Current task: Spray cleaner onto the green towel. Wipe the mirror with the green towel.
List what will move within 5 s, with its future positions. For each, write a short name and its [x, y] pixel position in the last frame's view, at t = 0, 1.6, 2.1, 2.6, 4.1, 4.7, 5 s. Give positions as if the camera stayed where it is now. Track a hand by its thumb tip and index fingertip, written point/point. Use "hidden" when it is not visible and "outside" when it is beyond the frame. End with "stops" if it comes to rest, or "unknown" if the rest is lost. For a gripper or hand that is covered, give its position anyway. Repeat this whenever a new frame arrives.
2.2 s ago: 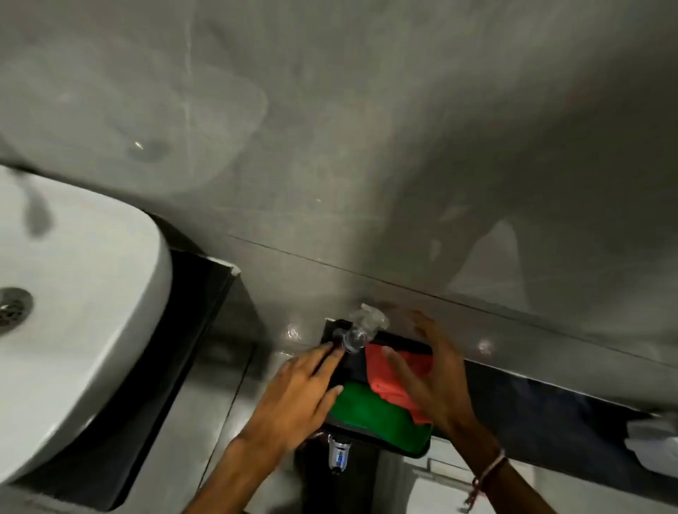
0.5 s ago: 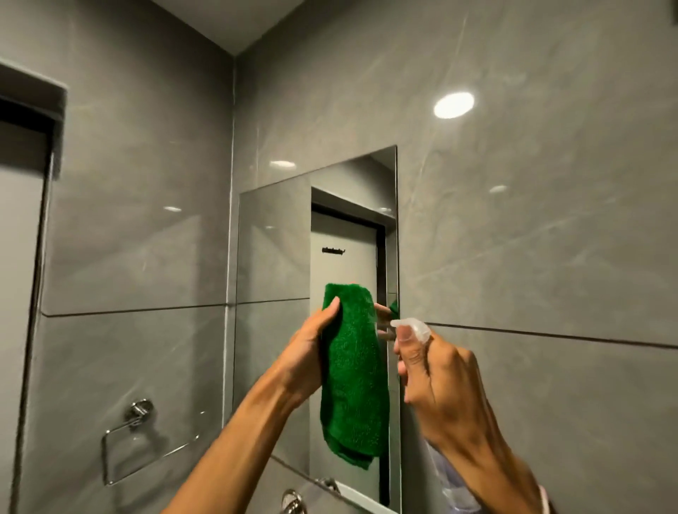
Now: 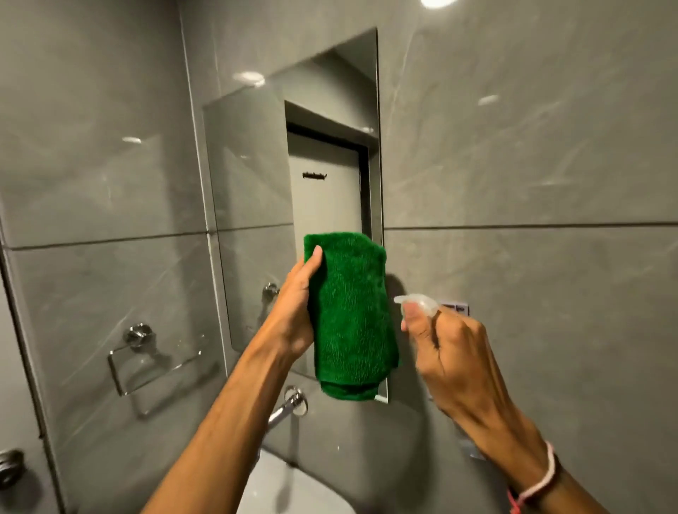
clear spray bottle: [440, 371] outside stops
green towel: [351, 316] [425, 508] [313, 320] [321, 106] [280, 227] [276, 239] [344, 366]
left hand: [325, 251]/[350, 254] [410, 460]/[428, 459] unknown
right hand: [420, 301]/[408, 334] outside/[479, 511] [311, 248]/[313, 247] [409, 140]/[426, 103] [386, 143]/[396, 87] [386, 149]/[400, 83] [387, 151]/[402, 87]

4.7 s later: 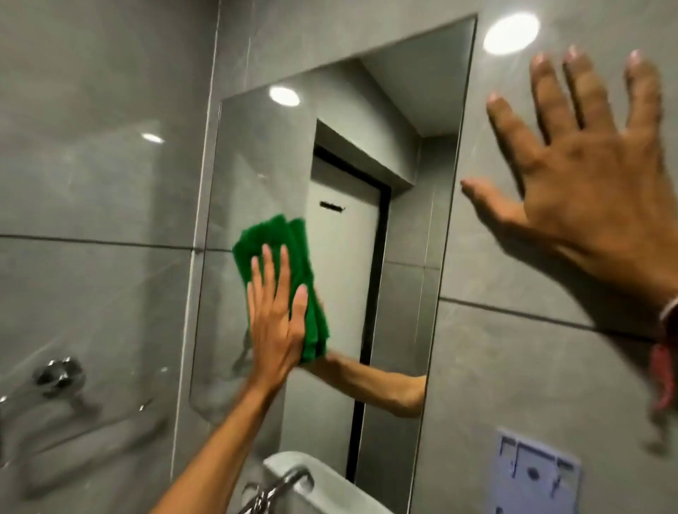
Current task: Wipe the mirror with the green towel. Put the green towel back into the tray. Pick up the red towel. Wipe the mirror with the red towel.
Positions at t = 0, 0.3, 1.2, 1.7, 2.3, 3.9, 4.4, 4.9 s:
green towel: [275, 278] [339, 496] outside outside hidden hidden hidden hidden
left hand: [299, 288]/[277, 252] [349, 457]/[317, 448] outside outside outside outside outside [179, 284]/[254, 299]

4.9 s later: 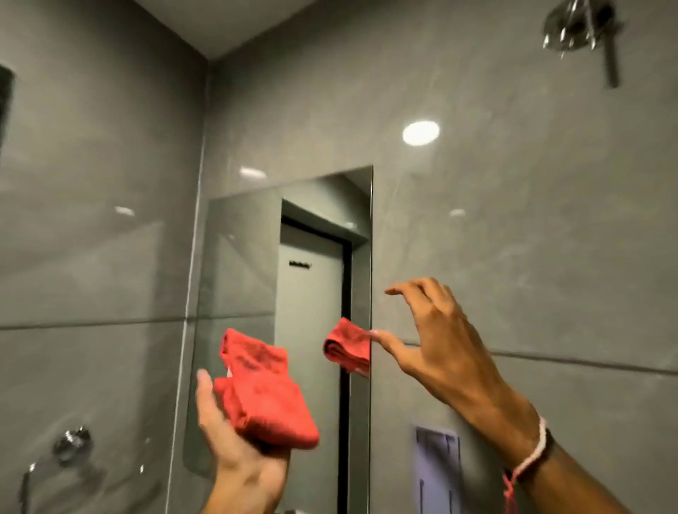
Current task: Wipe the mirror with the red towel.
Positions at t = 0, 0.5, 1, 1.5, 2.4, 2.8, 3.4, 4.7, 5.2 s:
red towel: [265, 390] [361, 191] [238, 226] [246, 248] [207, 300] [229, 422] [305, 232] [508, 182] [649, 402]
left hand: [223, 347]/[258, 351] [379, 206]/[361, 172] [252, 208]/[235, 201] [268, 240]/[250, 226] [213, 304]/[198, 292] [245, 415]/[225, 417] [323, 249]/[315, 223] [492, 243]/[452, 165] [585, 387]/[578, 369]
right hand: [370, 334]/[385, 292] [391, 256]/[405, 212] [385, 252]/[396, 202] [386, 253]/[401, 206] [380, 251]/[392, 202] [352, 314]/[356, 262] [386, 253]/[396, 210] [487, 210]/[477, 196] [604, 379]/[635, 377]

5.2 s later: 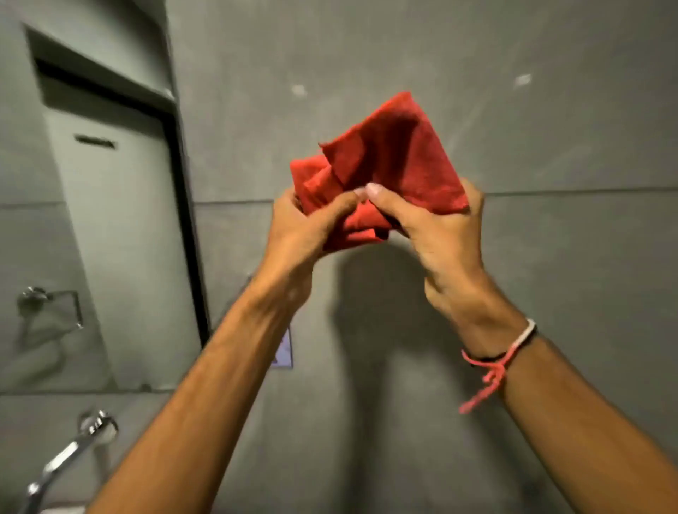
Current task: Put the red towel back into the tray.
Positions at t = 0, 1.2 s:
red towel: [379, 173] outside
left hand: [362, 199]/[359, 187] outside
right hand: [371, 186]/[388, 178] outside

